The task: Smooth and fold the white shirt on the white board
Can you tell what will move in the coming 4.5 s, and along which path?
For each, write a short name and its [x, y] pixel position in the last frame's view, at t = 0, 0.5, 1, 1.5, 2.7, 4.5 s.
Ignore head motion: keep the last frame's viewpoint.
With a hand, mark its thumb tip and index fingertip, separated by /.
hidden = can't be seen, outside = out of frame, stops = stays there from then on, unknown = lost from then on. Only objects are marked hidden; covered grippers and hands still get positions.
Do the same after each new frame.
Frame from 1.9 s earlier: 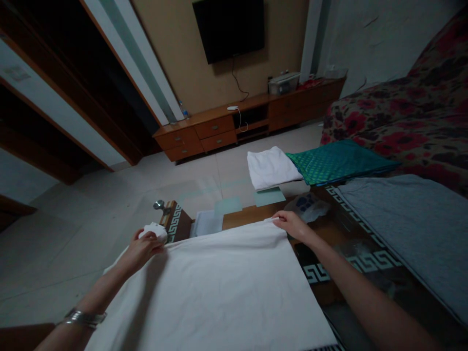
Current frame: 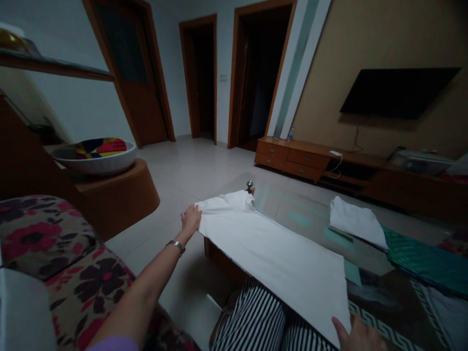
white shirt: [267, 252] [279, 252] [289, 260] [277, 241] [280, 247] [279, 250]
left hand: [200, 212]/[199, 210] [209, 213]/[209, 210] [217, 226]/[218, 226] [225, 222]/[227, 210] [210, 218]/[213, 213] [257, 223]/[260, 217]

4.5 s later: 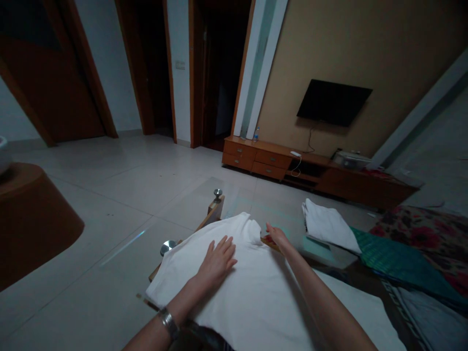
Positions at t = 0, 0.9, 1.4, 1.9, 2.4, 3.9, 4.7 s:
white shirt: [267, 297] [279, 310] [279, 310] [279, 310] [279, 310] hidden [324, 345]
left hand: [233, 261]/[237, 249] [235, 267]/[240, 254] [234, 275]/[238, 259] [241, 298]/[246, 279] [250, 283]/[253, 263] unknown
right hand: [267, 224]/[264, 233] [319, 299]/[314, 284] outside/[368, 327] outside [334, 295]/[324, 281] [294, 325]/[282, 321] [282, 291]/[277, 287]

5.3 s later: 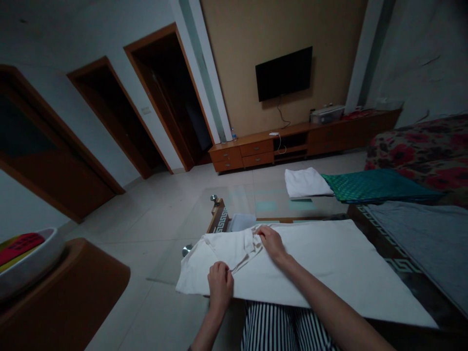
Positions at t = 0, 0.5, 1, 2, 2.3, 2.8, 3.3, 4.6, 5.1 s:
left hand: [227, 272]/[230, 273] [225, 270]/[228, 270] [221, 264]/[223, 268] [217, 267]/[222, 263] [227, 264]/[226, 259] [224, 272]/[229, 266] [209, 249]/[209, 249] [207, 236]/[201, 234] [203, 238]/[203, 232]
right hand: [262, 237]/[257, 237] [254, 239]/[250, 239] [251, 246]/[248, 247] [257, 234]/[250, 231] [259, 237]/[251, 234] [259, 240]/[251, 236] [265, 245]/[257, 239] [259, 237]/[256, 231] [259, 239]/[254, 232]

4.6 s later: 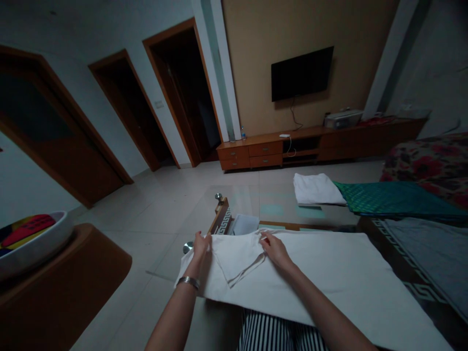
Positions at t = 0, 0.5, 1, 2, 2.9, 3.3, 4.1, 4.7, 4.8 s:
white shirt: [300, 273] [295, 267] [292, 267] [296, 266] [296, 269] [296, 272] [299, 274] [296, 274] [293, 271]
left hand: [210, 234]/[204, 232] [206, 236]/[205, 229] [258, 261]/[258, 245] [251, 251]/[251, 253] [262, 257]/[262, 252] [238, 274]/[242, 263] [223, 276]/[229, 272] [227, 259]/[230, 253] [227, 248]/[228, 239]
right hand: [263, 241]/[260, 234] [263, 243]/[258, 235] [257, 231]/[254, 230] unknown

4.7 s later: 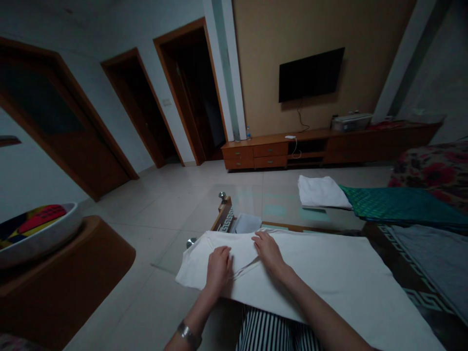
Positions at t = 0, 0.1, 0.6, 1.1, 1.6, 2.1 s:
white shirt: [300, 273] [297, 271] [294, 265] [289, 267] stops
left hand: [230, 256]/[232, 250] [230, 245]/[231, 237] [229, 240]/[224, 231] [228, 238]/[225, 230] [264, 242]/[265, 232] [266, 247]/[267, 236]
right hand: [256, 243]/[252, 240] [250, 240]/[246, 235] [257, 237]/[256, 231] [273, 231]/[267, 226] [266, 233]/[263, 230] [273, 230]/[269, 228]

